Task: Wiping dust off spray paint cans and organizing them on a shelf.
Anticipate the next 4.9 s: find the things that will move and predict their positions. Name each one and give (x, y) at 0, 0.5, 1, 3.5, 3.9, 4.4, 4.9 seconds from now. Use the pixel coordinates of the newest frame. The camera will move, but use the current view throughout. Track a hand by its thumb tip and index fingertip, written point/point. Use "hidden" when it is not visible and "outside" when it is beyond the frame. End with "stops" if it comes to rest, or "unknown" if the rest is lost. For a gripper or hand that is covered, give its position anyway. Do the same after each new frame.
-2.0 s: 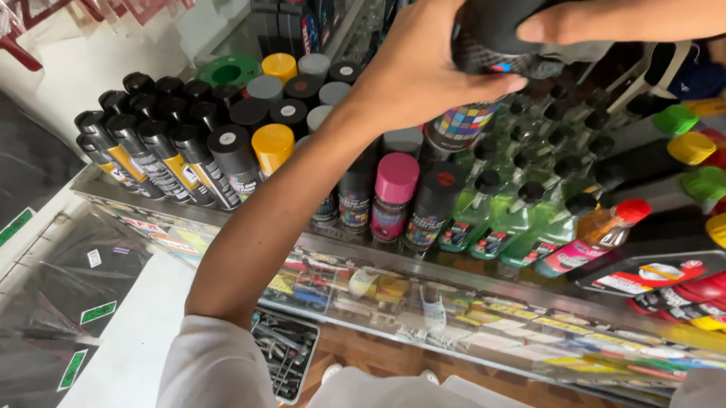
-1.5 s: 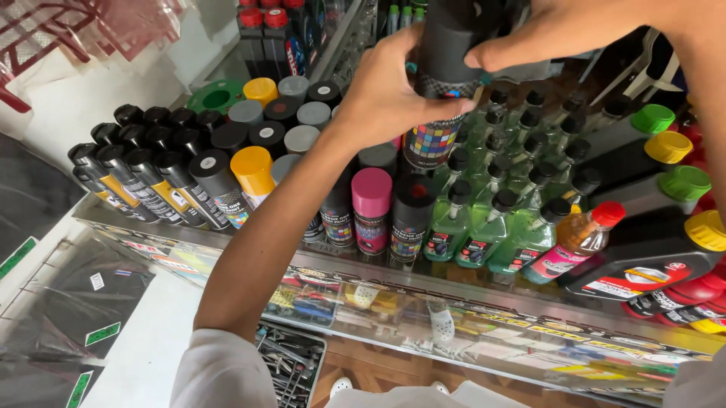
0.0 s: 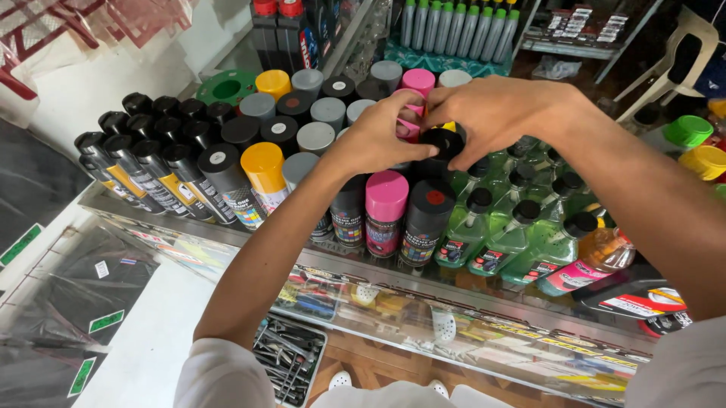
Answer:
yellow-capped white spray can: (449, 126) (449, 126) (449, 126) (411, 124) (396, 229) (398, 315) (467, 387)
dark grey wiping cloth: hidden hidden (503, 97) (542, 21) (403, 253) (436, 298) (504, 389)
left hand: (428, 154)/(424, 106) (427, 157)/(425, 116) (442, 173)/(419, 130) (434, 170)/(427, 111) (399, 252)/(404, 220) (401, 324)/(411, 288) (464, 400)/(462, 355)
right hand: (464, 166)/(426, 132) (450, 178)/(453, 151) (480, 90)/(465, 69) (628, 0)/outside (392, 292)/(399, 227) (397, 365)/(442, 277) outside/(498, 351)

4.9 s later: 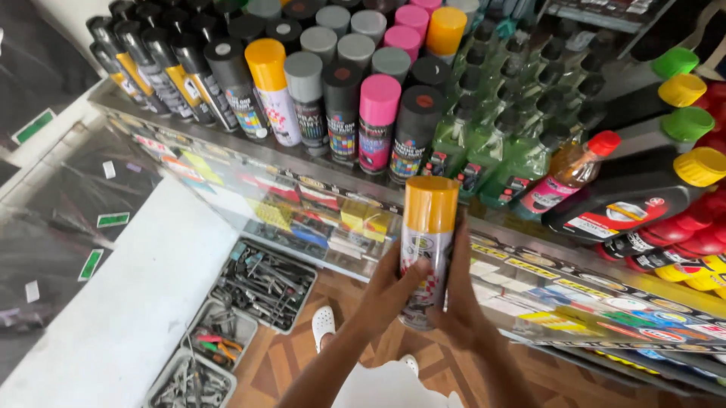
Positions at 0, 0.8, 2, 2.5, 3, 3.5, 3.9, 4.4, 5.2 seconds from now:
yellow-capped white spray can: (427, 249) (430, 235) (397, 233) (390, 231) (384, 237) (380, 241) (380, 241) (383, 241) (391, 249)
dark grey wiping cloth: (456, 244) (455, 269) (425, 232) (419, 248) (408, 258) (402, 264) (384, 238) (390, 231) (416, 251)
left hand: (424, 265)/(429, 239) (417, 249)/(422, 225) (394, 255)/(401, 224) (386, 251)/(392, 221) (382, 256)/(387, 223) (379, 256)/(379, 224) (369, 246)/(383, 231) (371, 242)/(388, 227) (388, 254)/(397, 230)
right hand: (430, 311)/(458, 220) (442, 346)/(448, 280) (393, 290)/(417, 230) (410, 256)/(421, 229) (385, 319)/(404, 253) (383, 302)/(403, 255) (357, 313)/(371, 249) (362, 301)/(375, 235) (383, 308)/(414, 245)

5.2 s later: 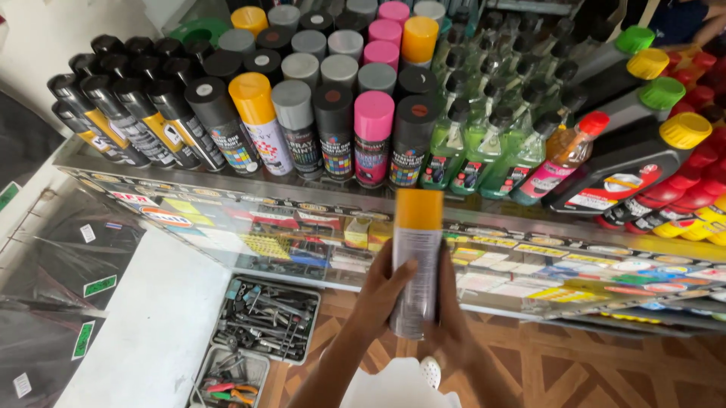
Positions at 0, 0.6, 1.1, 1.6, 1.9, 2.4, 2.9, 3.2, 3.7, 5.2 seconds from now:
yellow-capped white spray can: (416, 261) (413, 253) (409, 252) (410, 252) (423, 255) (417, 260) (419, 257) (400, 251) (393, 252) (417, 242)
dark grey wiping cloth: (442, 258) (440, 254) (431, 256) (433, 252) (447, 222) (435, 220) (444, 216) (419, 273) (405, 252) (451, 254)
left hand: (414, 266)/(414, 241) (413, 259)/(412, 231) (404, 254)/(408, 238) (403, 258)/(404, 237) (413, 258)/(424, 246) (412, 264)/(420, 247) (417, 262)/(420, 245) (404, 261)/(405, 239) (392, 264)/(386, 235) (415, 268)/(414, 244)
right hand: (421, 321)/(439, 253) (417, 322)/(431, 253) (411, 327)/(428, 258) (412, 328)/(424, 260) (425, 302)/(440, 224) (423, 302)/(422, 229) (429, 300)/(441, 220) (411, 357)/(410, 292) (398, 340)/(398, 272) (462, 342)/(446, 277)

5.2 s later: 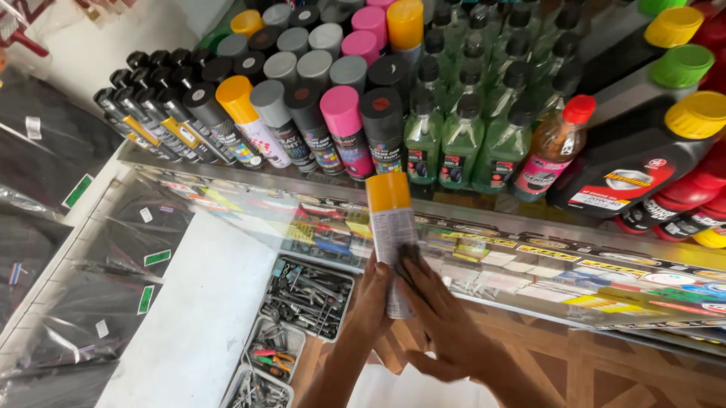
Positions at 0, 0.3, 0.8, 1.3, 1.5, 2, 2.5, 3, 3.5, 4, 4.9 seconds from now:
yellow-capped white spray can: (394, 241) (436, 252) (429, 253) (426, 252) (423, 245) (433, 250) (424, 246) (395, 244) (381, 251) (391, 258) (427, 255)
dark grey wiping cloth: (407, 258) (467, 225) (456, 244) (453, 236) (444, 213) (466, 209) (450, 241) (420, 302) (419, 310) (452, 314) (440, 246)
left hand: (380, 269)/(397, 242) (433, 270)/(439, 246) (424, 269)/(428, 241) (425, 271)/(427, 247) (422, 263)/(425, 235) (443, 276)/(439, 242) (430, 272)/(428, 236) (410, 264)/(392, 226) (392, 262)/(393, 250) (421, 284)/(408, 252) (445, 291)/(426, 251)
right hand: (403, 350)/(398, 282) (448, 300)/(464, 225) (441, 304)/(458, 233) (440, 310)/(456, 243) (416, 300)/(430, 231) (436, 280)/(469, 219) (421, 311)/(452, 242) (396, 340)/(423, 271) (404, 354)/(421, 286) (473, 333)/(430, 279) (414, 294)/(453, 222)

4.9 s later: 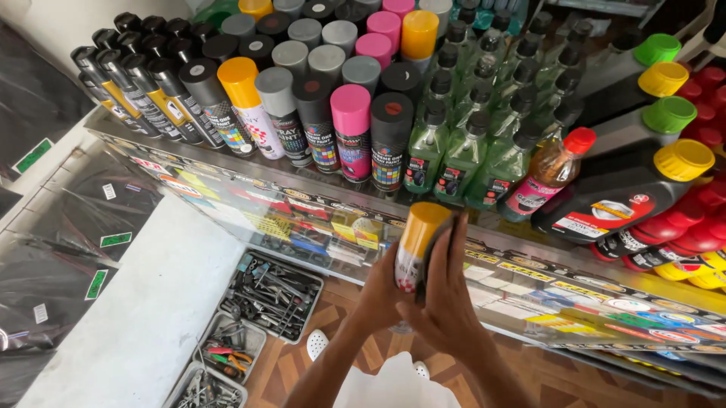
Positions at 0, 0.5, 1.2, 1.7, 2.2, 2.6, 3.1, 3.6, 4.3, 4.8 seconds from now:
yellow-capped white spray can: (416, 258) (417, 288) (448, 75) outside outside outside outside (403, 36) (402, 48) (400, 51)
dark grey wiping cloth: (434, 249) (451, 237) hidden hidden hidden outside outside hidden hidden hidden
left hand: (432, 294)/(415, 254) (432, 317)/(427, 282) (416, 174)/(439, 83) outside outside outside (420, 41)/outside (402, 49)/(408, 5) (400, 67)/(408, 28) (396, 27)/(394, 6)
right hand: (404, 296)/(449, 227) (431, 256)/(421, 214) (487, 113)/outside unknown

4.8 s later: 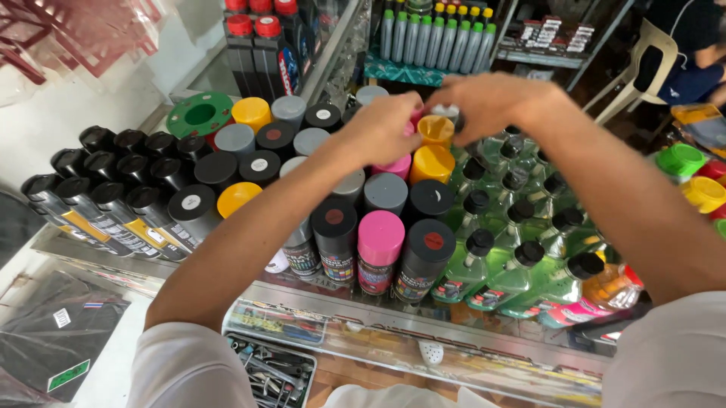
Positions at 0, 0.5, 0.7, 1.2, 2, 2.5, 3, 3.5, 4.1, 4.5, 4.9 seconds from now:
yellow-capped white spray can: (434, 130) (433, 137) (438, 128) (458, 57) (403, 236) (459, 353) outside outside outside outside outside
dark grey wiping cloth: hidden hidden (474, 149) (462, 177) (430, 256) (489, 347) outside outside outside (484, 407) outside
left hand: (418, 137)/(414, 116) (349, 110)/(346, 69) (404, 102)/(393, 62) (479, 90)/(456, 6) (401, 256)/(407, 217) (461, 372)/(460, 332) outside/(517, 396) outside/(500, 393) outside/(426, 377) outside/(454, 399) outside
right hand: (463, 145)/(431, 108) (456, 153)/(429, 123) (462, 147)/(435, 114) unknown

